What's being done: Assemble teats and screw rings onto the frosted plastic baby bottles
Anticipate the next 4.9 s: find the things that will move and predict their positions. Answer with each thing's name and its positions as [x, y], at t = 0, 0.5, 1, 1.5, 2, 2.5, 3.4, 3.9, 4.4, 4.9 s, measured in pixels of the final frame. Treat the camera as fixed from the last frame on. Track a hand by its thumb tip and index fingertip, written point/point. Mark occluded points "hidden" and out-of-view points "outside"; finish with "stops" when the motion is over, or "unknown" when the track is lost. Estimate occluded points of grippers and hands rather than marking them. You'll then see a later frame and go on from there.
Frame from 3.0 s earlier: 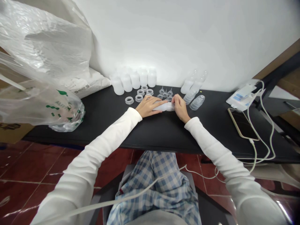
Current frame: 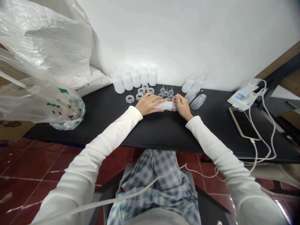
frosted baby bottle with teat and ring: [164, 106] [160, 102] [164, 104] [160, 104] [157, 99] [208, 81] [208, 88] stops
clear bottle cap: [174, 106] [171, 101] [175, 104] [171, 103] [170, 97] [225, 78] [216, 79] stops
translucent screw ring: [130, 99] [130, 99] [130, 99] [130, 99] [130, 99] [130, 99] [130, 99] [130, 99] [133, 94] [136, 90]
left hand: [163, 110]/[166, 99] [161, 105]/[160, 96] [164, 110]/[167, 99] [157, 100]/[161, 97] [154, 96]/[157, 94] [152, 93]/[154, 87] [141, 93]/[139, 85] [123, 89]/[105, 80] [136, 98]/[133, 91] [138, 94]/[137, 88]
right hand: [175, 94]/[173, 102] [168, 100]/[169, 97] [174, 91]/[174, 104] [166, 101]/[168, 100] [168, 99]/[169, 96] [205, 82]/[222, 73] [207, 86]/[216, 84] [216, 89]/[226, 82] [172, 100]/[170, 100] [173, 101]/[173, 92]

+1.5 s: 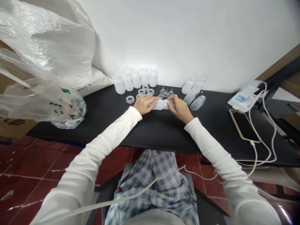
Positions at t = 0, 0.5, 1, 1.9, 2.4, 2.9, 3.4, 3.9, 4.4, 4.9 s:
frosted baby bottle with teat and ring: [159, 105] [157, 100] [206, 82] [208, 90] stops
clear bottle cap: [170, 104] [169, 98] [222, 80] [216, 80] stops
translucent screw ring: [130, 99] [130, 99] [130, 99] [130, 99] [130, 99] [133, 95] [136, 91] [151, 93] [155, 100] [157, 100]
clear silicone teat: hidden hidden [175, 103] [175, 103] [175, 103] [174, 103] [176, 101] [166, 103] [164, 106] [163, 107]
left hand: [157, 101]/[161, 98] [154, 97]/[157, 95] [151, 94]/[154, 88] [141, 94]/[139, 86] [123, 90]/[106, 81] [136, 99]/[133, 91] [138, 95]/[137, 89] [153, 92]/[152, 90] [155, 89]/[159, 100] [157, 94]/[157, 95]
right hand: [166, 102]/[167, 101] [168, 100]/[169, 97] [204, 83]/[221, 75] [207, 88]/[216, 86] [216, 91]/[225, 84] [172, 101]/[169, 101] [173, 102]/[172, 93] [164, 105]/[169, 106] [164, 110]/[160, 106] [164, 105]/[162, 104]

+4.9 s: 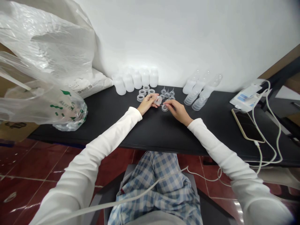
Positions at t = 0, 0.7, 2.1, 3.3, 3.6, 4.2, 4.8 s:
translucent screw ring: [158, 101] [163, 106] [165, 104] stops
left hand: [158, 95]/[158, 96] [165, 99]/[164, 102] [166, 104]/[161, 102] [167, 104]/[164, 103] [166, 105]/[164, 104] [164, 105]/[163, 100] [165, 107]/[161, 104]
right hand: [166, 105]/[163, 104] [165, 105]/[166, 105] [164, 104]/[169, 106] [164, 103]/[169, 106] [164, 105]/[169, 107] [164, 103]/[168, 102] [164, 106]/[171, 105]

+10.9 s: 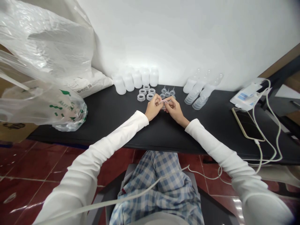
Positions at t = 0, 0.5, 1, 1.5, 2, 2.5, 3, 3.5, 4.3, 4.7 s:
translucent screw ring: [164, 103] [165, 102] [165, 101] [167, 102] [164, 102] [170, 98] [170, 98] [172, 99] [167, 101] [170, 102]
clear silicone teat: [165, 103] [165, 102] [164, 101] [167, 102] [166, 101] [172, 97] [172, 97] [175, 98] [171, 101] [174, 103]
frosted baby bottle: [120, 86] [120, 86] [120, 86] [120, 86] [120, 86] [120, 84] [130, 89] [133, 87] [154, 98] [158, 99]
left hand: [165, 103]/[161, 102] [166, 104]/[163, 101] [164, 104]/[161, 100] [167, 105]/[162, 101] [163, 103]/[158, 97] [127, 89]/[107, 81] [132, 94]/[119, 84] [136, 92]/[126, 86] [153, 96]/[147, 96] [157, 103]/[152, 92]
right hand: [163, 102]/[164, 103] [165, 101]/[167, 102] [163, 103]/[164, 101] [164, 102]/[167, 102] [167, 99]/[167, 100] [173, 97]/[174, 95] [172, 97]/[173, 96] [174, 95]/[174, 96] [168, 105]/[170, 98] [173, 96]/[170, 96]

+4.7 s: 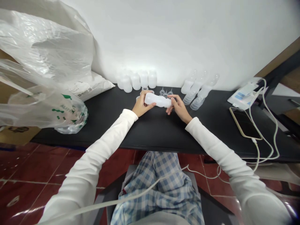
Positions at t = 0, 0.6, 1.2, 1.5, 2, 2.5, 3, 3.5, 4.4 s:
translucent screw ring: [168, 103] [167, 101] [170, 102] [170, 100] [163, 95] [164, 99] [166, 100] [168, 100] [172, 105]
clear silicone teat: [172, 104] [172, 102] [173, 102] [173, 100] [169, 95] [170, 99] [171, 100] [173, 101] hidden
frosted baby bottle: [156, 100] [155, 99] [157, 100] [157, 99] [150, 96] [151, 98] [154, 99] [155, 100] [160, 105]
clear bottle cap: [199, 101] [199, 101] [199, 101] [199, 101] [199, 96] [202, 95] [182, 99] [180, 100] [175, 105]
left hand: [156, 104]/[150, 93] [154, 99]/[149, 95] [157, 108]/[154, 95] [155, 104]/[153, 96] [150, 97]/[143, 93] [151, 97]/[146, 95] [153, 98]/[148, 95] [154, 98]/[149, 96] [162, 107]/[154, 102]
right hand: [171, 97]/[168, 97] [167, 107]/[167, 98] [171, 99]/[173, 108] [171, 98]/[174, 106] [196, 88]/[197, 90] [208, 85]/[204, 91] [190, 93]/[181, 95] [189, 94]/[179, 95] [176, 93]/[175, 100]

